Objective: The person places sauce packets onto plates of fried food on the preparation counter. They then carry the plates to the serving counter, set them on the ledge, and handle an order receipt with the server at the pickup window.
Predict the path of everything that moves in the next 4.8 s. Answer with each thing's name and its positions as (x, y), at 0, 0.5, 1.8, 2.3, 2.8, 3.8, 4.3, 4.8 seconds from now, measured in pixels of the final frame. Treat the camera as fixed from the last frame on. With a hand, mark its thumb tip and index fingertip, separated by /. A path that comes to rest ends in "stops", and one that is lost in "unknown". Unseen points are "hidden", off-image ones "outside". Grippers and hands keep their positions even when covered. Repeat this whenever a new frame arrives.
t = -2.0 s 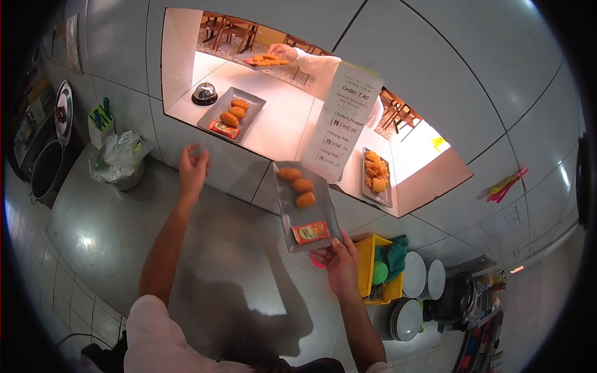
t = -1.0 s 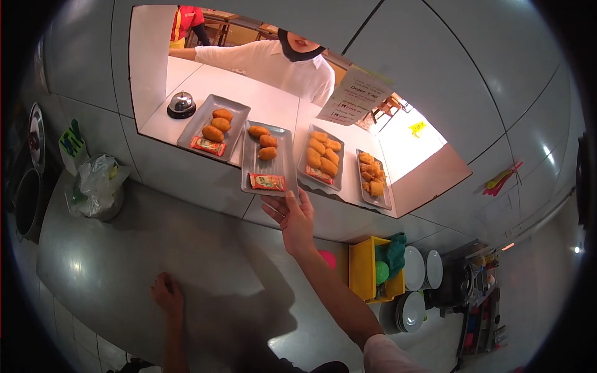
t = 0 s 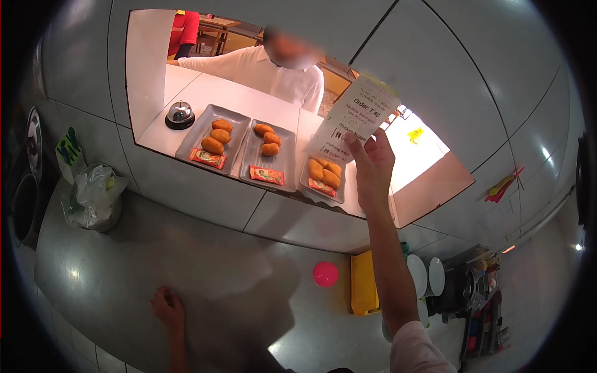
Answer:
white paper order receipt: (354, 118) (357, 126) (369, 71) (369, 71) (329, 183) (342, 110) (357, 163) (361, 196)
right hand: (350, 136)/(355, 126) (361, 154)/(359, 136) (299, 328)/(308, 337) (351, 198)/(359, 173) (352, 180)/(347, 168) (356, 114)/(362, 95) (371, 168)/(364, 162) (387, 177)/(379, 174)

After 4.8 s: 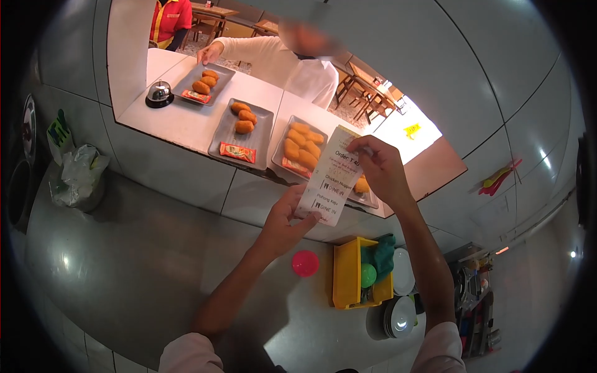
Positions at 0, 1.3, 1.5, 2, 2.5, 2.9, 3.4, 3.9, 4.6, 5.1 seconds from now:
white paper order receipt: (333, 176) (286, 237) (292, 225) (305, 210) (305, 219) (280, 215) (263, 215) (257, 216) (291, 227) (289, 227)
left hand: (319, 215)/(316, 191) (285, 244)/(268, 211) (281, 256)/(281, 238) (285, 241)/(286, 229) (286, 242)/(281, 217) (276, 246)/(277, 216) (258, 234)/(257, 208) (255, 232)/(252, 206) (287, 251)/(286, 218) (280, 251)/(283, 218)
right hand: (360, 155)/(351, 152) (302, 225)/(290, 226) (302, 212)/(290, 211) (337, 180)/(329, 176) (329, 190)/(321, 187) (303, 191)/(293, 184) (276, 212)/(268, 194) (316, 210)/(315, 197) (312, 211)/(320, 189) (315, 215)/(321, 188)

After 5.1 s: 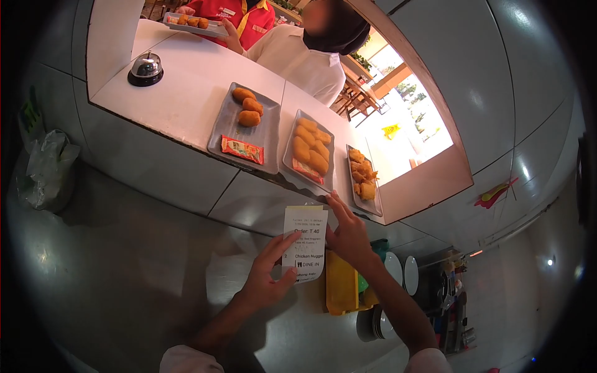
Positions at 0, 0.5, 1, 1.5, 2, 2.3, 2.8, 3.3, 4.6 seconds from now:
white paper order receipt: (304, 243) (264, 228) (251, 228) (266, 238) (294, 249) (295, 255) (294, 260) (294, 263) (284, 258)
left hand: (294, 270)/(299, 234) (258, 259)/(256, 219) (248, 255)/(242, 217) (261, 261)/(256, 225) (288, 268)/(284, 237) (287, 271)/(285, 241) (285, 270)/(286, 241) (285, 270)/(287, 241) (272, 260)/(278, 237)
right hand: (326, 226)/(333, 196) (394, 187)/(440, 147) (338, 226)/(343, 199) (326, 221)/(339, 200) stops

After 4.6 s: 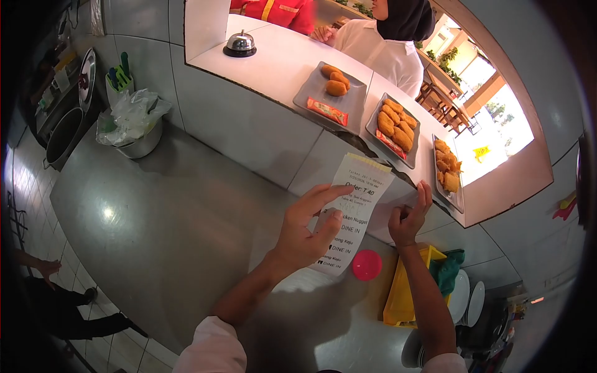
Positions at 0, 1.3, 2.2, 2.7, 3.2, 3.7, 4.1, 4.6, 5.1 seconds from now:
white paper order receipt: (351, 214) (344, 231) (301, 205) (297, 195) (310, 198) (339, 198) (344, 207) (362, 218) (363, 213)
left hand: (337, 214)/(349, 189) (328, 231)/(336, 205) (286, 212)/(291, 183) (284, 204)/(287, 176) (299, 208)/(302, 181) (329, 218)/(333, 189) (329, 224)/(336, 194) (348, 227)/(358, 199) (345, 225)/(358, 202)
right hand: (403, 205)/(421, 183) (404, 209)/(421, 187) (403, 206)/(414, 184) (363, 165)/(356, 145) (447, 215)/(451, 202) (468, 203)/(475, 199) (466, 204)/(469, 200) stops

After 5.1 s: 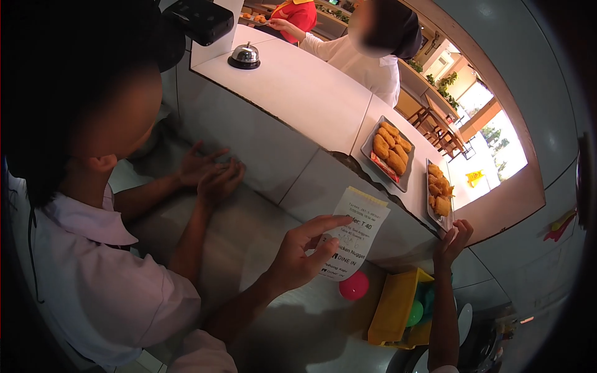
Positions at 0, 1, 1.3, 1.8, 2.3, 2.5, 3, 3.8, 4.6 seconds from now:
white paper order receipt: (353, 233) (350, 247) (358, 248) (359, 247) (358, 247) (358, 247) (356, 246) (355, 244) (358, 241)
left hand: (335, 244)/(348, 222) (335, 243)/(347, 233) (342, 251)/(353, 238) stops

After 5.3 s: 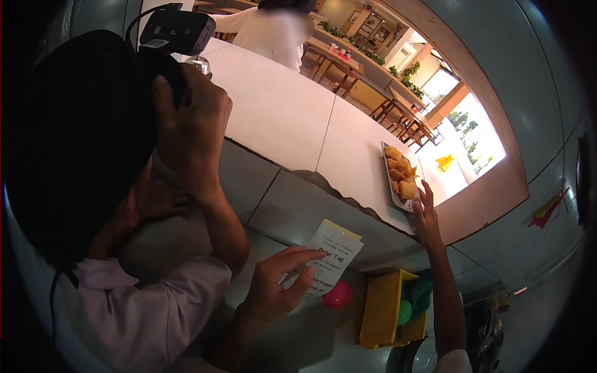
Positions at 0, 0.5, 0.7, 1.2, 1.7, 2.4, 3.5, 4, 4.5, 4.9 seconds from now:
white paper order receipt: (329, 257) (338, 262) (344, 261) (391, 263) (394, 263) (401, 263) (389, 261) (388, 256) (399, 259) (402, 167)
gray plate of fried cassava chunks: (402, 177) (372, 151) (367, 146) (401, 182) (401, 182) (401, 182) (401, 182) (401, 182) (401, 182) hidden
left hand: (313, 271)/(322, 255) (324, 274)/(331, 258) (349, 275)/(354, 261) (383, 272)/(385, 261) (384, 273)/(387, 263) (393, 274)/(397, 265) (381, 277)/(382, 263) (387, 276)/(380, 256) (391, 275)/(395, 259) (386, 274)/(387, 249)
right hand: (416, 201)/(424, 181) (389, 174)/(395, 152) (394, 177)/(398, 157) (436, 190)/(434, 181) (473, 266)/(480, 245) (467, 267)/(477, 253) (411, 240)/(415, 232) (412, 239)/(419, 233) (416, 233)/(418, 225) (401, 173)/(403, 166)

